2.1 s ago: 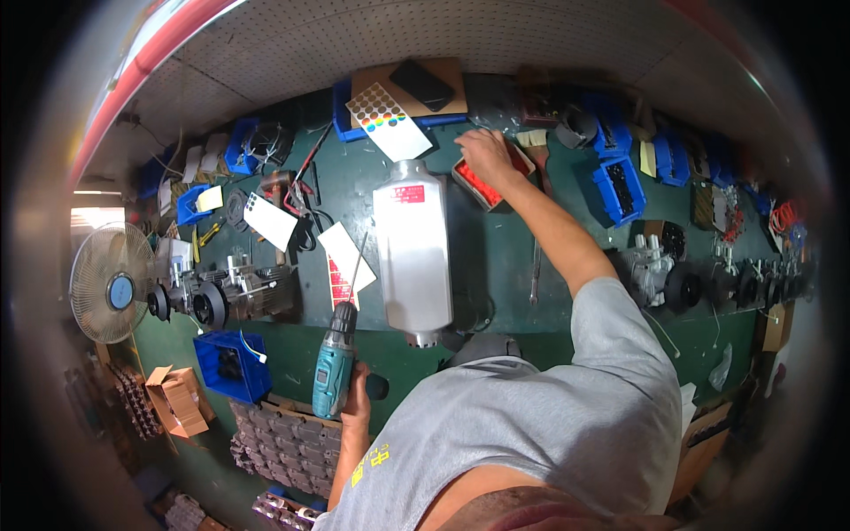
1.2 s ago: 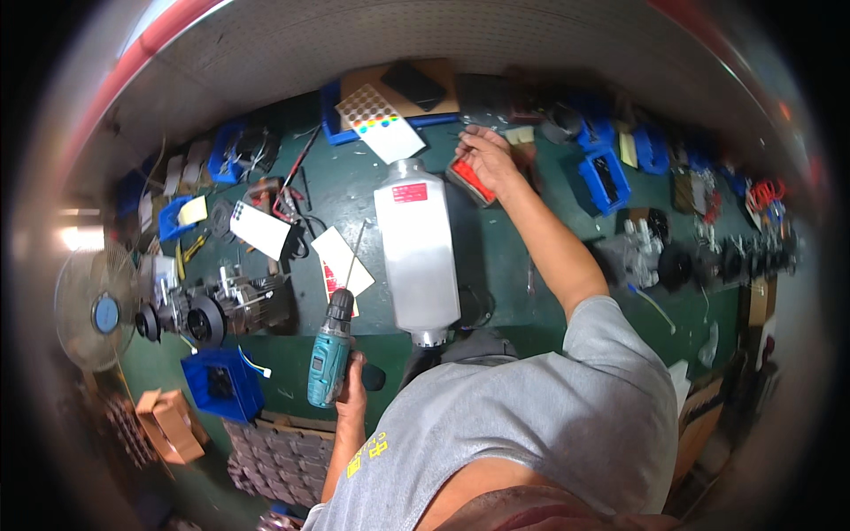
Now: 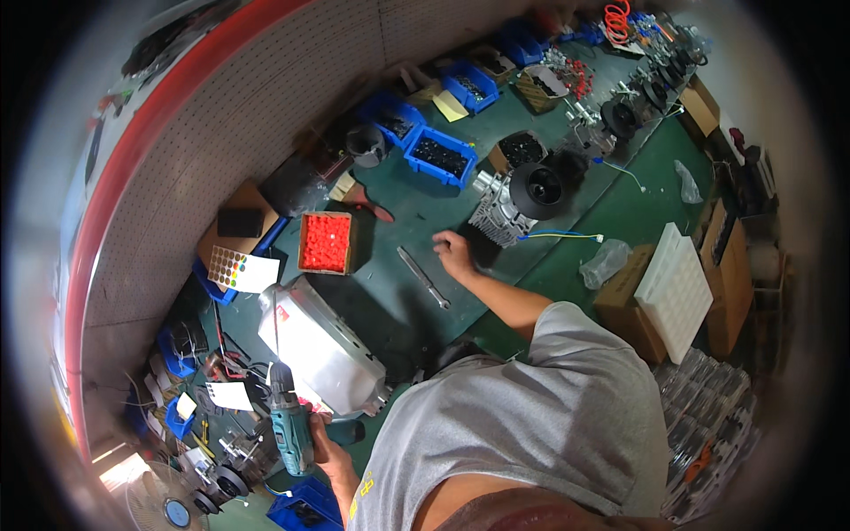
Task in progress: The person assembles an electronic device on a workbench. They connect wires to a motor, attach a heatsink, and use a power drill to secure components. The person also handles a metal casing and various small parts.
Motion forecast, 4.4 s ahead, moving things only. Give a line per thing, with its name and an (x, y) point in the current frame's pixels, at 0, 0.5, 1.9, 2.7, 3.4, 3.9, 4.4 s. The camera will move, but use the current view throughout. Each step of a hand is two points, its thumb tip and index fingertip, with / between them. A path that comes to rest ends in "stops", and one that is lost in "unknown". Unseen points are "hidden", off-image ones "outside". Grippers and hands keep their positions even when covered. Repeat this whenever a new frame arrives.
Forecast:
teal cordless drill: (291, 430) (333, 423) (451, 400) (451, 386) (459, 418) (427, 464) (414, 516)
small cardboard box of black screws: (519, 151) (519, 151) (518, 170) (562, 214) (564, 243) (520, 305) (414, 302)
left hand: (315, 418)/(312, 409) (359, 410)/(350, 398) (470, 379)/(457, 370) (475, 368)/(462, 358) (482, 402)/(465, 395) (449, 449)/(434, 442) (426, 502)/(415, 496)
right hand: (441, 245)/(435, 237) (534, 278)/(527, 277) (529, 183)/(536, 192) (568, 237)/(566, 244) (576, 259)/(568, 257) (539, 313)/(530, 314) (434, 306)/(424, 311)

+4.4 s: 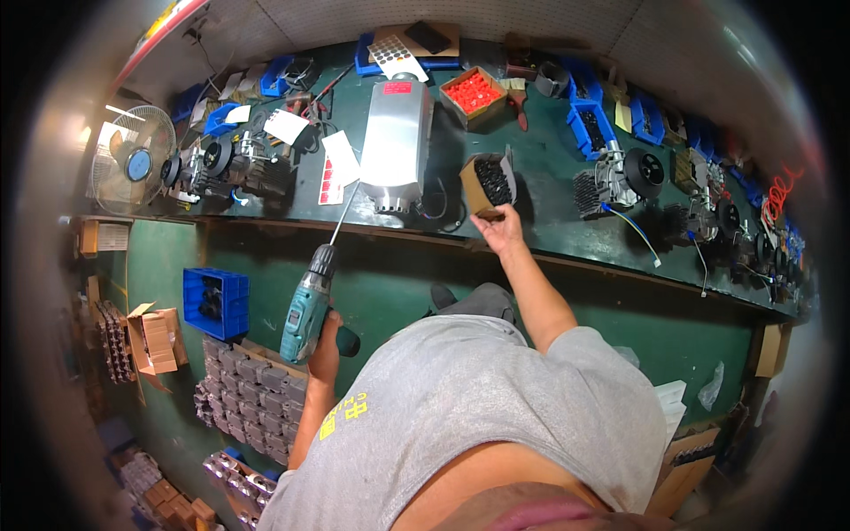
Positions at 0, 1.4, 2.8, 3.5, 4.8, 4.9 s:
teal cordless drill: (307, 315) (299, 236) (337, 136) (346, 45) (391, 50) (391, 50)
small cardboard box of black screws: (489, 185) (509, 157) stops
small black screw: hidden hidden (461, 130) (427, 95) hidden hidden
left hand: (331, 312)/(329, 301) (322, 240)/(320, 235) (354, 156)/(356, 154) (352, 63)/(346, 66) (384, 61)/(387, 57) (386, 60)/(387, 58)
right hand: (497, 206)/(485, 205) (510, 173)/(514, 170) (464, 133)/(463, 129) (435, 100)/(430, 95) (388, 95)/(382, 100) (386, 97)/(381, 102)

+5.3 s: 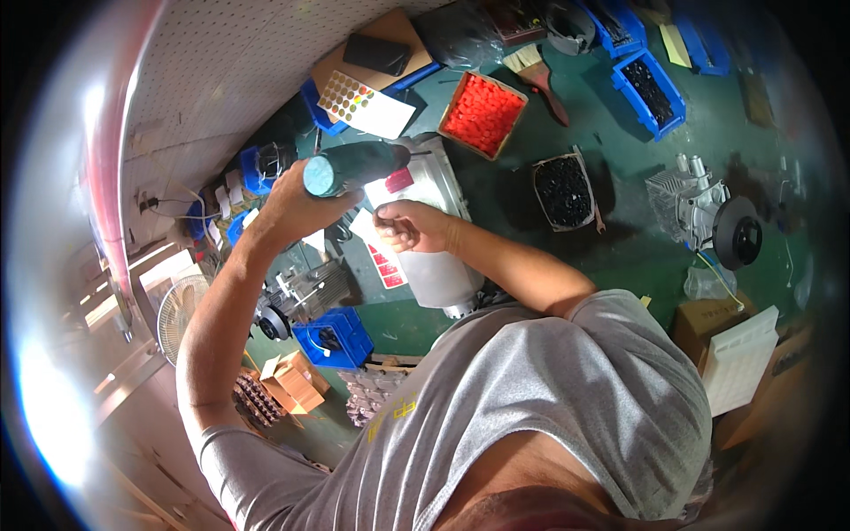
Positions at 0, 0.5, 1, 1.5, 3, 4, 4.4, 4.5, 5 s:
teal cordless drill: (347, 167) (348, 153) (349, 156) (351, 158) (336, 340) (367, 391) (383, 384) (385, 381) (380, 376)
small black screw: hidden hidden hidden hidden hidden (444, 327) (442, 311) (444, 309) (452, 297)
left hand: (355, 196)/(352, 177) (364, 184)/(358, 168) (368, 193)/(360, 181) (366, 190)/(365, 181) (371, 352)/(365, 335) (388, 404)/(387, 393) (400, 394)/(396, 384) (402, 390)/(398, 381) (397, 387)/(393, 374)
right hand: (383, 213)/(382, 225) (385, 213)/(392, 224) (378, 210)/(377, 221) (377, 219)/(376, 230) (513, 202)/(505, 189) (445, 322)/(445, 325) (447, 310)/(442, 309) (449, 309)/(442, 308) (464, 292)/(465, 286)

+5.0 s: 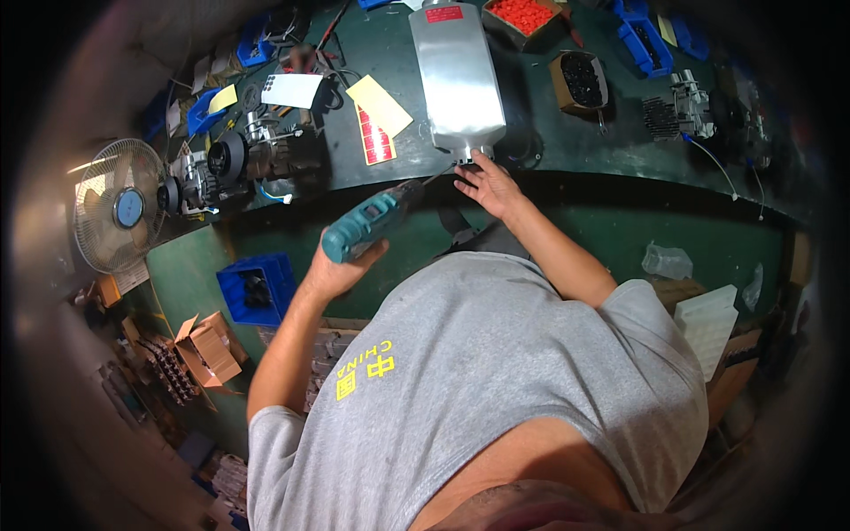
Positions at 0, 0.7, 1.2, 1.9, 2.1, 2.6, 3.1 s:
teal cordless drill: (364, 224) (416, 162) (397, 169) (364, 120) (360, 67) outside outside
left hand: (386, 244)/(384, 221) (400, 191)/(401, 167) (407, 212)/(413, 182) (401, 143)/(390, 124) (395, 91)/(387, 73) outside outside
right hand: (474, 153)/(471, 156) (468, 155)/(466, 159) (474, 156)/(468, 161) (524, 75)/(521, 67) (524, 78)/(520, 71) (505, 81)/(503, 78) (509, 80)/(509, 79)

